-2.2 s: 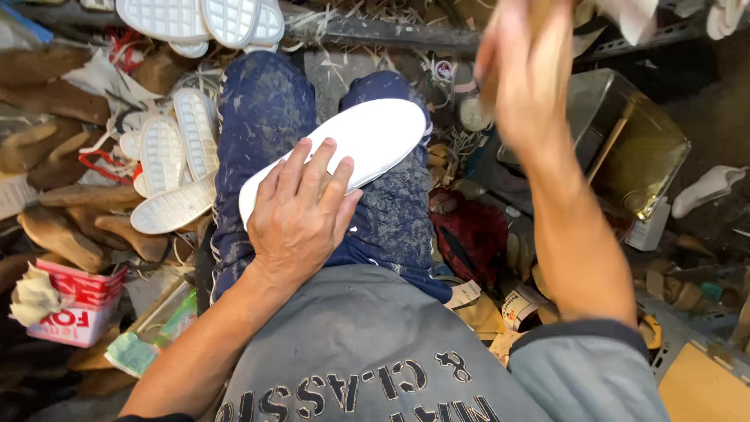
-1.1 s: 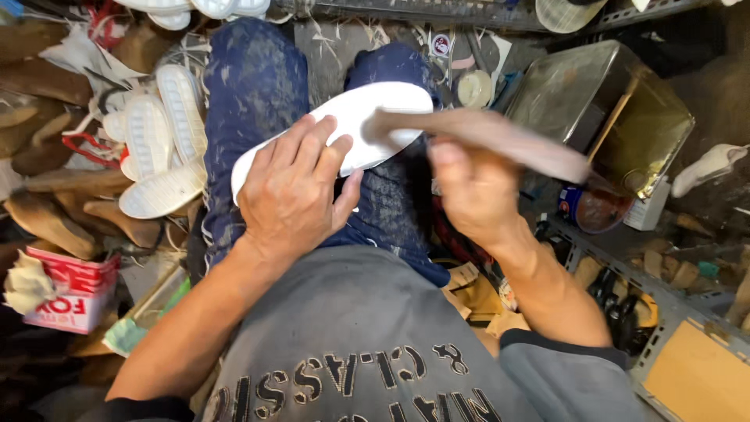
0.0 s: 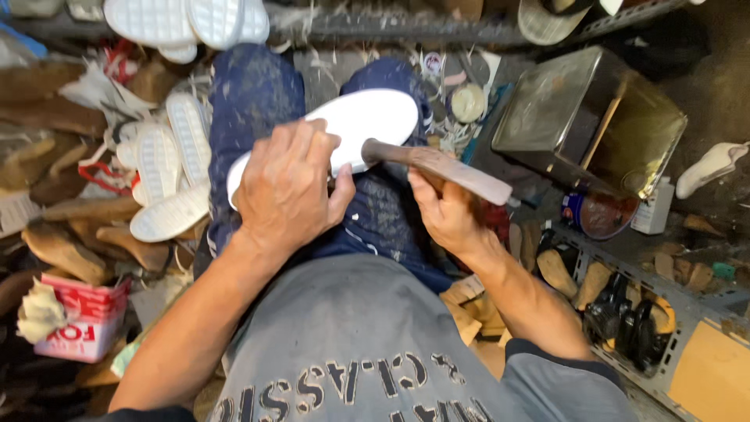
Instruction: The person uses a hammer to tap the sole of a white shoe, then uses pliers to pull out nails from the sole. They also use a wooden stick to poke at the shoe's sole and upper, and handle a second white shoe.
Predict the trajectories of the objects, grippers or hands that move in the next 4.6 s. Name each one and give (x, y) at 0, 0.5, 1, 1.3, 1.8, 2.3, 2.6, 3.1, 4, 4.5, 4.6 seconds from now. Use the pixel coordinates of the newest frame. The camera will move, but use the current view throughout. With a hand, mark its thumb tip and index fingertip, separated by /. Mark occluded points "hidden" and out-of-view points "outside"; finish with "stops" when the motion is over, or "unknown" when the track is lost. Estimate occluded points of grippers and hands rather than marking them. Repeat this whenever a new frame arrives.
white loafer on wooden last: (330, 141) (333, 144) (330, 148) (327, 147) (321, 154) (320, 159) (325, 153) (329, 147) (322, 157) stops
cobbler's hammer with wooden handle: (436, 170) (516, 165) (430, 169) (424, 150) (415, 147) (414, 129) (425, 176) (469, 198) (438, 148) (414, 202) (413, 204)
left hand: (344, 172)/(332, 152) (352, 175)/(338, 151) (354, 176)/(340, 161) (354, 174)/(340, 167) (351, 180)/(340, 171) (350, 181)/(340, 163) (345, 174)/(335, 160) (338, 160)/(329, 153) (343, 174)/(333, 173) (335, 152)/(324, 164) (332, 151)/(323, 162)
right hand: (417, 180)/(416, 158) (489, 171)/(492, 156) (416, 170)/(425, 155) (420, 152)/(406, 130) (409, 147)/(388, 124) (401, 148)/(419, 149) (405, 186)/(425, 189) (440, 194)/(454, 184) (415, 153)/(427, 148) (397, 199)/(422, 185) (399, 202)/(416, 185)

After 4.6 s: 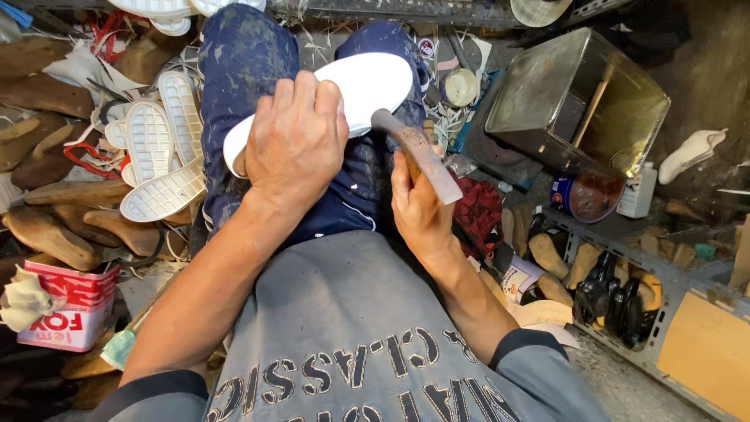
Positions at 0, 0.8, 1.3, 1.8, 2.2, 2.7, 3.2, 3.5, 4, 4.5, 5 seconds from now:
white loafer on wooden last: (323, 110) (320, 115) (313, 114) (300, 103) (293, 123) (301, 126) (304, 123) (301, 122) (312, 124) (319, 123) (333, 131)
cobbler's hammer with wooden handle: (416, 155) (442, 117) (440, 114) outside outside stops
left hand: (334, 104)/(325, 116) (341, 115)/(329, 120) (334, 120)/(331, 111) (304, 154)/(292, 113) (247, 105)/(298, 77) (243, 108)/(312, 86) (244, 106)/(316, 90) (242, 107)/(315, 90) (285, 112)/(315, 95) (319, 133)/(303, 101) (336, 180)/(351, 153)
right hand: (399, 164)/(416, 146) (417, 118)/(424, 107) (431, 118)/(416, 100) outside outside (354, 67)/(350, 52) (353, 65)/(349, 50) (352, 65)/(346, 51) (354, 65)/(348, 50) (350, 59)/(344, 48) (383, 144)/(354, 134)

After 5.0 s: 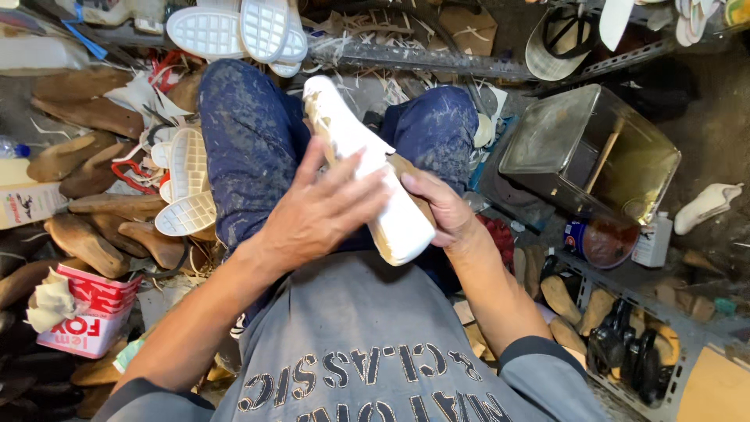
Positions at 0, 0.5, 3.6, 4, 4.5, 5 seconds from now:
white quilted slip-on shoe on wooden last: outside outside outside outside (377, 158) (362, 150)
left hand: (368, 213)/(383, 191) (351, 196)/(345, 143) (203, 190)/(194, 175) (211, 187)/(205, 167) outside unknown
right hand: (410, 183)/(384, 173) (399, 200)/(399, 151) outside (714, 61)/(698, 27) (411, 207)/(419, 152) (392, 199)/(400, 148)

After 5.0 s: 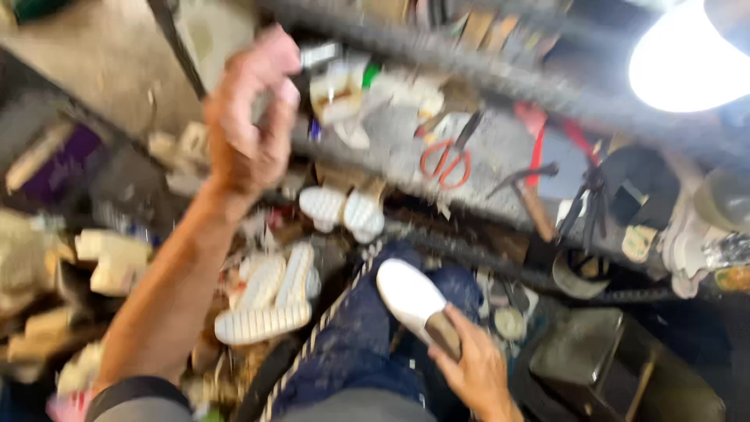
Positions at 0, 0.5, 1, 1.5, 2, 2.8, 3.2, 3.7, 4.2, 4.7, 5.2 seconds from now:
white quilted slip-on shoe on wooden last: (420, 307) (410, 306) (452, 320) (475, 346) (414, 313) (421, 240) (431, 251) (394, 232) (412, 255) (442, 282) (420, 295)
white rubber sole with grid pattern: (364, 207) (364, 207) (352, 200) (324, 326) (361, 304) stops
dark metal pincer pliers: (588, 205) (588, 205) (588, 205) (588, 205) (588, 205) (506, 301) (457, 357) (478, 342) (481, 321) (490, 343) (586, 185)
left hand: (283, 93)/(290, 70) (290, 269)/(293, 269) (335, 218)/(324, 215) (313, 276)/(308, 267) (398, 286)/(415, 266) (428, 242)/(416, 221) (441, 260)/(427, 230) (394, 223)/(382, 205) (416, 264)/(403, 232) (447, 308)/(438, 259) (395, 276)/(419, 261)
right hand: (435, 355)/(450, 314) (422, 343)/(438, 306) (464, 350)/(468, 325) (487, 366)/(425, 354) (491, 290)/(473, 300) (506, 327)/(501, 323) (461, 382)/(437, 367) (472, 349)/(476, 349) (489, 345)/(464, 333) (491, 369)/(481, 369) (573, 206)/(592, 191)

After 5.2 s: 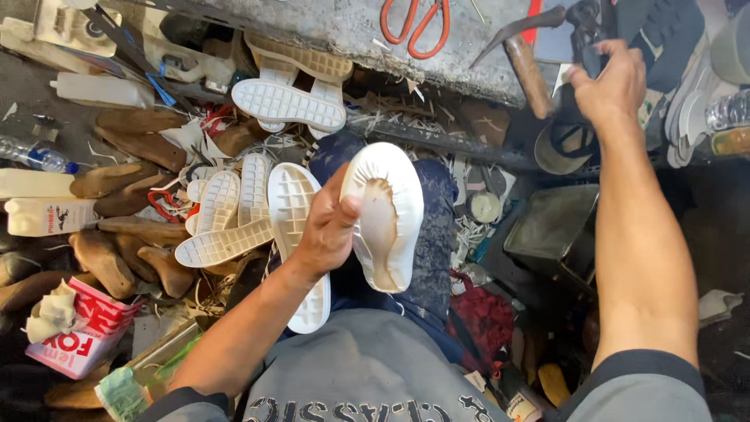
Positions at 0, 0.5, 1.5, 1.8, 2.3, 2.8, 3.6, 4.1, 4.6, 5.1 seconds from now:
white quilted slip-on shoe on wooden last: (382, 217) (423, 252) (404, 253) (409, 267) (339, 233) (329, 226) (408, 213) (408, 189) (396, 181) (399, 216)
white rubber sole with grid pattern: (298, 240) (298, 240) (296, 222) (305, 223) (290, 219) (295, 225) (384, 253) (445, 190) (427, 170) (429, 218)
dark metal pincer pliers: (588, 41) (549, 78) stops
left hand: (345, 199)/(379, 172) (312, 182)/(273, 135) (281, 190)/(276, 172) (294, 204)/(280, 176) (309, 247)/(281, 150) (319, 244)/(286, 155) (328, 167)/(359, 152) (353, 210)/(349, 200) (392, 186)/(384, 153) (401, 255)/(400, 197)
right hand: (568, 74)/(594, 50) (445, 261)/(410, 231) (401, 255)/(368, 266) (412, 258)/(387, 269) (363, 282)/(378, 240) (359, 278)/(372, 237) (399, 277)/(399, 261) (393, 230)/(417, 182) (422, 173)/(415, 134) (467, 155)/(405, 141)

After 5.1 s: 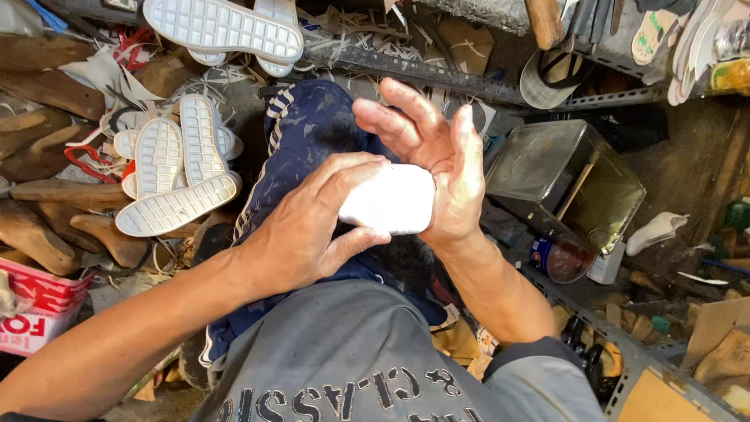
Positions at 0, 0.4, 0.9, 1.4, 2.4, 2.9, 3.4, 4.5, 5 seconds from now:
white quilted slip-on shoe on wooden last: (382, 199) (375, 214) (314, 237) (302, 245) (361, 254) (369, 251) (360, 255) (385, 234) (381, 227)
white rubber sole with grid pattern: (420, 199) (407, 216) (319, 268) (311, 273) (368, 323) (376, 328) (358, 328) (367, 299) (360, 294)
left hand: (386, 245)/(381, 174) (382, 258)/(381, 189) (271, 306)/(252, 239) (271, 298)/(255, 239) (363, 313)/(351, 310) (370, 329)/(318, 236) (344, 328)/(286, 230) (383, 296)/(351, 238) (385, 297)/(332, 225)
right hand: (469, 118)/(386, 96) (414, 145)/(356, 138) (309, 291)/(302, 246) (361, 248)/(332, 195) (371, 325)/(396, 268) (388, 332)/(443, 254) (382, 309)/(431, 238) unknown

